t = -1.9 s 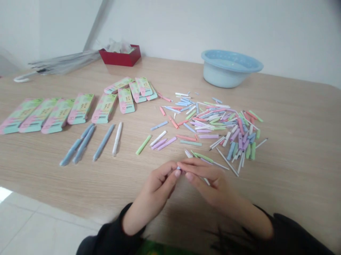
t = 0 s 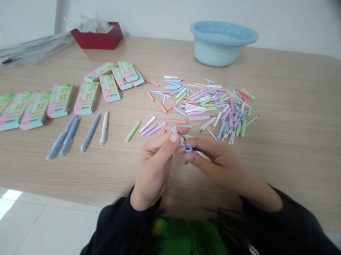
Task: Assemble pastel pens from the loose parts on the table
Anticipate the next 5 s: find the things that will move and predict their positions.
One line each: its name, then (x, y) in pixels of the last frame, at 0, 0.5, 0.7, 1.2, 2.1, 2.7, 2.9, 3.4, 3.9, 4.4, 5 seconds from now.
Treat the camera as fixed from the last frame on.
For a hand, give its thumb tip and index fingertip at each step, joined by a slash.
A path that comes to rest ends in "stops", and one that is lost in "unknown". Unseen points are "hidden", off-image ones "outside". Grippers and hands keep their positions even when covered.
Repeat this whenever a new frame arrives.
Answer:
blue pen barrel with clip: (188, 149) (207, 146) (207, 144) (207, 149) (194, 154) (200, 156) (201, 158) (218, 130) (216, 128) (191, 141) (189, 156)
small blue pen plunger: (175, 130) (185, 136) (188, 137) (185, 146) hidden hidden hidden hidden hidden hidden hidden
left hand: (180, 132)/(190, 136) (190, 142)/(196, 136) (188, 141)/(199, 136) (184, 142)/(192, 142) (187, 151)/(190, 157) (191, 155)/(203, 154) (194, 158)/(210, 146) (187, 141)/(191, 138) (209, 152)/(211, 155) (185, 151)/(197, 146) (178, 158)/(186, 154)
right hand: (183, 156)/(186, 164) (182, 148)/(181, 156) (184, 147)/(184, 156) (185, 150)/(187, 160) (195, 162)/(184, 165) (193, 160)/(187, 164) (192, 161)/(183, 162) (211, 129)/(214, 110) (208, 123)/(210, 111) (183, 151)/(189, 132) (178, 162)/(183, 156)

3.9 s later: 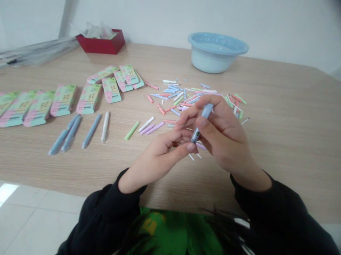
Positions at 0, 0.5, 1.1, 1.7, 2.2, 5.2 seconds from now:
blue pen barrel with clip: (202, 123) (184, 136) (182, 149) (153, 154) (158, 156) (143, 140)
white ink refill: hidden hidden hidden (200, 141) (202, 143) (192, 69)
left hand: (198, 145)/(200, 148) (179, 146)/(189, 142) (173, 152)/(180, 149) (156, 152)/(164, 148) (159, 153)/(168, 146) (144, 146)/(149, 140)
right hand: (195, 118)/(197, 110) (177, 144)/(181, 126) (172, 154)/(176, 146) (207, 137)/(202, 136) (198, 140)/(196, 142) (190, 63)/(187, 50)

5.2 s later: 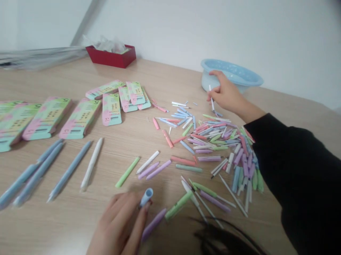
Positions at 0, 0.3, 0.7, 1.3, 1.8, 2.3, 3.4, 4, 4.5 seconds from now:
blue pen barrel with clip: (146, 198) (165, 204) (209, 245) outside outside hidden hidden hidden hidden
white ink refill: (212, 99) (280, 41) hidden hidden outside hidden (170, 228) (167, 219) (140, 200)
left hand: (147, 209)/(155, 200) (164, 217)/(171, 217) outside/(212, 252) outside outside outside (164, 252)/outside (167, 231)/outside (143, 211)/(140, 241)
right hand: (210, 93)/(208, 79) (262, 94)/(252, 92) unknown

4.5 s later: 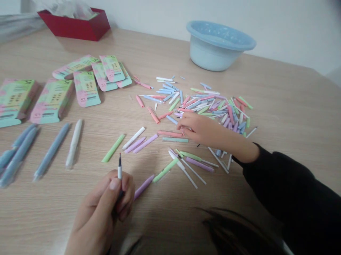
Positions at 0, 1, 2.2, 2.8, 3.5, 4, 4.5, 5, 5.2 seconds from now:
blue pen barrel with clip: hidden hidden hidden hidden hidden hidden hidden (135, 209) (142, 219)
white ink refill: (120, 169) (155, 177) (151, 183) (116, 175) (116, 176) (126, 175) (135, 179) hidden hidden
blue tapered pen grip section: (172, 120) (172, 120) (172, 120) (172, 120) (171, 122) (159, 131) (135, 173) (135, 202) (146, 224)
left hand: (120, 175)/(122, 200) (148, 184)/(149, 206) (146, 189)/(145, 216) (109, 184)/(113, 211) (110, 181)/(112, 210) (119, 183)/(120, 210) (129, 188)/(127, 213) (145, 215)/(162, 202) (157, 227)/(170, 217)
right hand: (183, 128)/(177, 132) (175, 149)/(170, 155) (149, 193)/(142, 172) (196, 141)/(192, 142) (174, 120)/(178, 124) (160, 132)/(158, 131) (143, 166)/(144, 165) (142, 199)/(144, 199) (154, 210)/(157, 205)

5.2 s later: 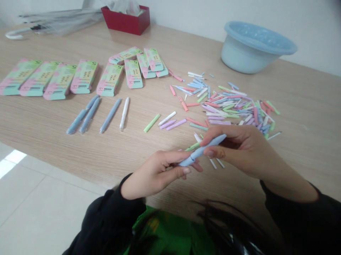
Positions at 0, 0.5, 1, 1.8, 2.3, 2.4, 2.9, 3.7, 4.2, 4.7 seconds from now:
blue pen barrel with clip: (186, 162) (204, 162) (206, 161) (211, 162) (205, 161) (200, 166) (207, 161) (208, 157) (210, 155) (200, 153)
blue tapered pen grip section: (209, 147) (243, 157) (240, 153) (243, 155) (243, 156) (239, 156) (239, 157) (231, 151) (237, 148) (232, 147)
left hand: (194, 171)/(203, 169) (209, 167)/(211, 177) (208, 156)/(210, 172) (216, 169)/(214, 170) (217, 166)/(212, 166) (210, 155)/(212, 174) (207, 153)/(202, 178) (210, 162)/(211, 171) (210, 160)/(208, 166) (209, 155)/(214, 154)
right hand: (201, 153)/(203, 151) (215, 161)/(217, 159) (216, 160)/(221, 156) (219, 162)/(222, 158) (217, 161)/(223, 158) (216, 161)/(221, 157) (216, 157)/(220, 158) (208, 149)/(215, 159) (216, 146)/(216, 150) (216, 144)/(216, 149)

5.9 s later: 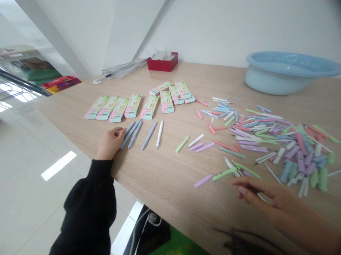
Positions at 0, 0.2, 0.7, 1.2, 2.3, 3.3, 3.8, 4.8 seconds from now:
blue pen barrel with clip: (126, 140) (126, 140) (125, 137) (130, 142) (159, 134) (263, 187) (252, 185) (247, 188)
blue tapered pen grip section: (133, 128) (133, 129) (135, 126) (135, 129) (170, 107) (298, 167) outside (314, 196)
left hand: (126, 130)/(126, 132) (126, 131)/(129, 132) (129, 139)/(126, 140) (132, 142)/(130, 144) (159, 144)/(164, 151) (263, 192)/(269, 195) (261, 186)/(250, 203) (256, 192)/(258, 202)
right hand: (239, 189)/(230, 187) (240, 189)/(230, 186) (227, 177)/(217, 179) unknown

